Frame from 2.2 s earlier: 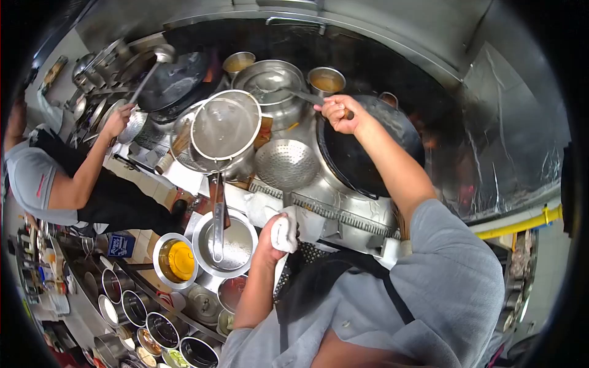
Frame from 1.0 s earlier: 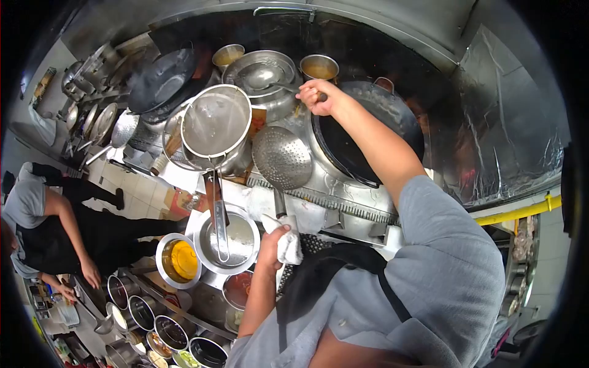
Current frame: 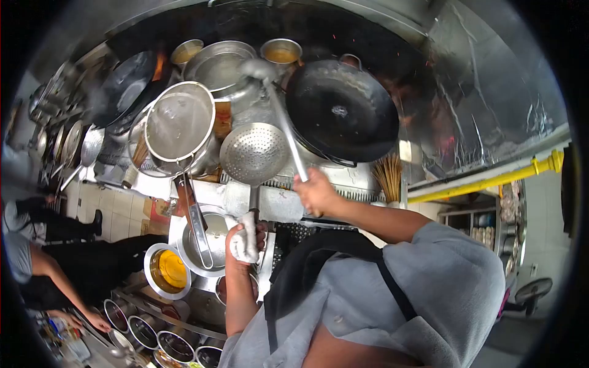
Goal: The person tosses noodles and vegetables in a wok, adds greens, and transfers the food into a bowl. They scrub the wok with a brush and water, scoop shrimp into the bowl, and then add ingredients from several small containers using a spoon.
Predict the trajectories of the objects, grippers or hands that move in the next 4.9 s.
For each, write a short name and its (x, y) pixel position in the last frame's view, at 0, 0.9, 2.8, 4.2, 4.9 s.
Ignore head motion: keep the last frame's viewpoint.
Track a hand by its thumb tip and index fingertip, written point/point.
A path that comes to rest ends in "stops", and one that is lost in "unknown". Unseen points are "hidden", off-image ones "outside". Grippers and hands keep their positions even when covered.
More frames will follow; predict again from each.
long steel ladle: (279, 110) (240, 67) (269, 167) (239, 68) (330, 81)
white cloth: (245, 239) (251, 231) (229, 267) (263, 256) (304, 243)
left hand: (238, 224)/(256, 216) (245, 218)/(260, 212) (227, 247)/(231, 238) (263, 258)/(271, 239) (307, 240)/(313, 229)
right hand: (295, 185)/(297, 179) (254, 94)/(259, 100) (340, 243)/(335, 234) (255, 90)/(257, 93) (396, 101)/(370, 108)

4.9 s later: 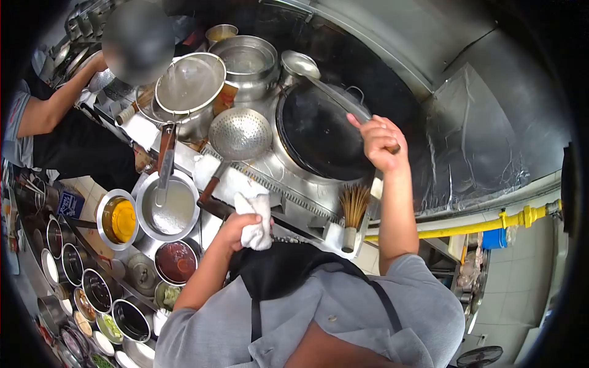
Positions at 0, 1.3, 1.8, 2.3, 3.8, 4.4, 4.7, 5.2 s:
long steel ladle: (327, 89) (234, 146) stops
white cloth: (255, 222) (232, 218) (279, 190) (321, 174) (322, 171) (315, 176) (299, 175) (291, 162)
bamboo wok brush: (353, 212) (353, 212) (351, 214) (389, 164) (335, 151) (320, 107) (335, 179) (376, 146)
left hand: (258, 218)/(268, 214) (246, 206)/(256, 203) (284, 174)/(294, 180) (312, 164)/(317, 169) (316, 165)/(317, 172) (307, 166)/(312, 171) (296, 159)/(295, 163) (290, 149)/(286, 154)
right hand: (376, 116)/(351, 115) (285, 243)/(285, 243) (341, 244)/(349, 238) (398, 206)/(409, 190) (361, 153)/(351, 140) (342, 129)/(342, 119) (381, 199)/(374, 182) (398, 175)/(401, 164)

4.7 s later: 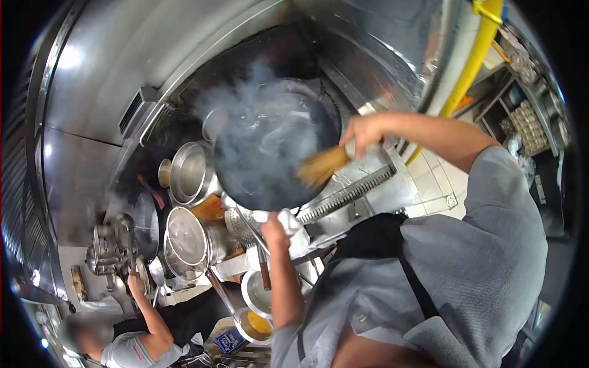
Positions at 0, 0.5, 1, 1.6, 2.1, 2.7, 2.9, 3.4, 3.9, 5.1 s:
white cloth: (283, 221) (254, 233) (248, 225) (284, 226) (305, 195) (300, 222) (292, 233) (297, 238) (324, 363) (324, 363)
large black wok: (274, 147) (271, 162) (277, 149) (275, 158) (279, 138) stops
bamboo wok brush: (327, 163) (329, 98) (345, 117) (277, 76) (262, 171) (282, 145) (272, 91) (317, 79) (299, 129) (346, 103)
left hand: (274, 207)/(281, 206) (253, 225)/(256, 229) (267, 226)/(254, 223) (273, 220)/(276, 218) (290, 189)/(298, 190) (288, 214)/(292, 216) (287, 231)/(272, 233) (289, 239)/(260, 239) (314, 287)/(299, 287) (381, 348)/(371, 349)
right hand: (358, 156)/(340, 144) (348, 110)/(342, 92) (352, 132)/(355, 122) (311, 95)/(306, 74) (295, 164)/(291, 154) (308, 130)/(303, 121) (296, 114)/(297, 108) (335, 99)/(342, 89) (329, 157)/(326, 135) (344, 128)/(341, 129)

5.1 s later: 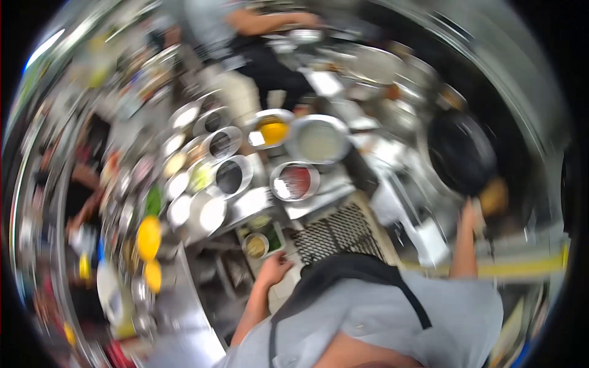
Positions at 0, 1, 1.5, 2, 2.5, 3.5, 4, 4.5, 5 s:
bamboo wok brush: (491, 199) (470, 211) (457, 218) hidden hidden hidden hidden hidden hidden
left hand: (292, 262)/(283, 252) (129, 332)/(128, 337) (95, 327)/(101, 331) (102, 333)/(105, 331) (123, 356)/(119, 352) stops
right hand: (471, 200)/(469, 199) (348, 231)/(347, 216) (363, 241)/(367, 241) (196, 186)/(198, 186) (164, 162)/(165, 160) (170, 155)/(170, 155) (171, 159)/(169, 161) (172, 157)/(171, 159) (172, 155)/(171, 156)

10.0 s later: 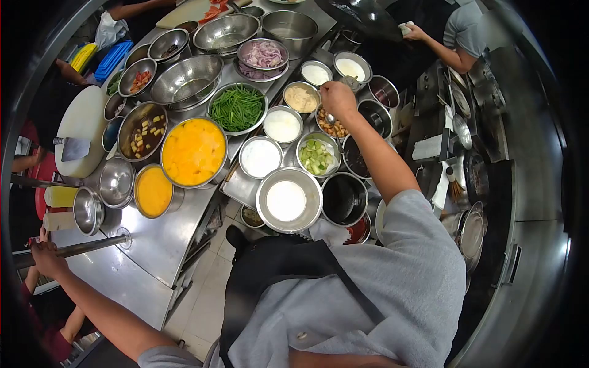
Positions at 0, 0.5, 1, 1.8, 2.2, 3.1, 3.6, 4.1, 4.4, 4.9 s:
small metal spoon: (315, 93) (303, 99) (305, 99) (307, 98) (308, 91) (309, 88) (307, 91) (311, 92) (312, 89) (305, 88)
right hand: (323, 88)/(323, 89) (317, 101)/(312, 99) (316, 102)/(315, 100) (321, 99)/(316, 97) (322, 95)/(321, 93) (323, 93)/(322, 92) (319, 94)/(318, 92) (322, 97)/(320, 95) (322, 92)/(321, 91) (314, 93)/(312, 92)

